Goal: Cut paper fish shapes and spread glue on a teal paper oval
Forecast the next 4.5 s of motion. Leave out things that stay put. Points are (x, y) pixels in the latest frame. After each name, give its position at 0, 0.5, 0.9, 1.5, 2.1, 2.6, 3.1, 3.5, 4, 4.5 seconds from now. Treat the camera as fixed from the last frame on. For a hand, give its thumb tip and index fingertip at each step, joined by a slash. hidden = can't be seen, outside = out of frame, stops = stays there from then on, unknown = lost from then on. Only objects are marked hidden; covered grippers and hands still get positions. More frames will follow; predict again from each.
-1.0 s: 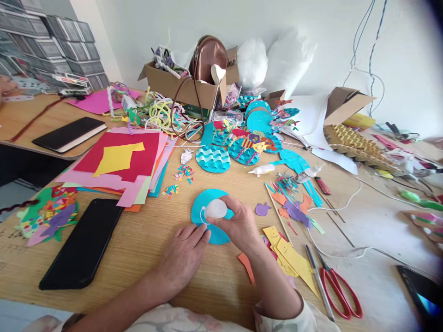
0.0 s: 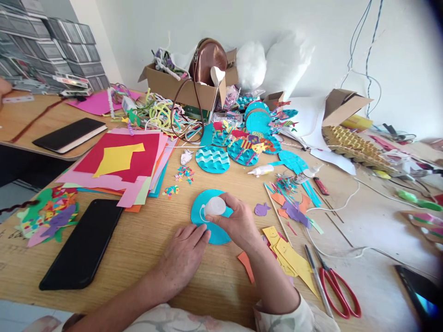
small white glue bottle: (215, 207) (215, 208) (213, 209) (213, 210) (215, 210) (215, 209) (215, 209) (214, 210) (225, 204) (230, 206)
left hand: (200, 245)/(209, 235) (201, 245)/(210, 235) (201, 245)/(210, 234) (200, 244)/(209, 234) (200, 245)/(209, 235) (201, 245)/(209, 235) (201, 245)/(208, 234) (201, 245)/(209, 234) (203, 244)/(210, 236) (211, 243)/(217, 233)
right hand: (205, 215)/(213, 211) (205, 216)/(212, 211) (204, 216)/(212, 213) (203, 218)/(211, 213) (205, 218)/(212, 211) (204, 217)/(212, 212) (206, 215)/(213, 213) (205, 217)/(213, 213) (215, 211)/(223, 206) (221, 213)/(227, 207)

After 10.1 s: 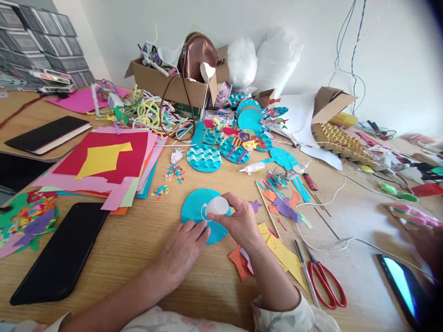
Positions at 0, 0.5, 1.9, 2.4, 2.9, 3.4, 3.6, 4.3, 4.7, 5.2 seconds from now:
small white glue bottle: (217, 207) (217, 206) (223, 203) (225, 203) (226, 203) stops
right hand: (209, 209)/(218, 210) (208, 207)/(218, 210) (213, 210)/(222, 205) (215, 210)/(222, 204) (215, 210)/(223, 204) (218, 208)/(227, 205) stops

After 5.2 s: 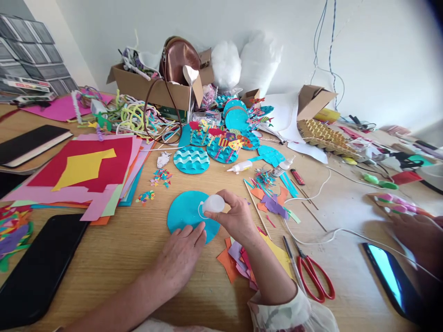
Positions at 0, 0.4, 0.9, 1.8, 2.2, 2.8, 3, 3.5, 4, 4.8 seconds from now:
small white glue bottle: (213, 205) (211, 206) (211, 207) (216, 204) (222, 201) (221, 202) (221, 202) (221, 202) (213, 205) (216, 206)
right hand: (204, 210)/(212, 208) (202, 212)/(211, 209) (201, 213)/(211, 209) (206, 210)/(215, 206) (212, 208)/(221, 203) (212, 209)/(220, 205) (211, 209)/(220, 204) (211, 210)/(220, 204) (203, 212)/(211, 206) (206, 212)/(214, 206)

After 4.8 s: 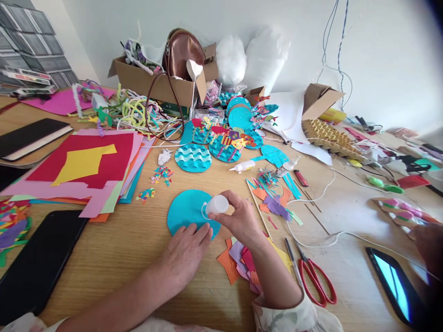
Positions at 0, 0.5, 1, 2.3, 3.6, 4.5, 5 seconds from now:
small white glue bottle: (217, 206) (226, 201) (228, 199) (228, 198) (226, 202) (227, 203) (228, 199)
right hand: (207, 211)/(215, 206) (215, 210)/(224, 203) (219, 207)/(227, 202) (218, 205)/(229, 203) (218, 207)/(227, 205) (218, 206)/(227, 206) (219, 205)/(228, 202)

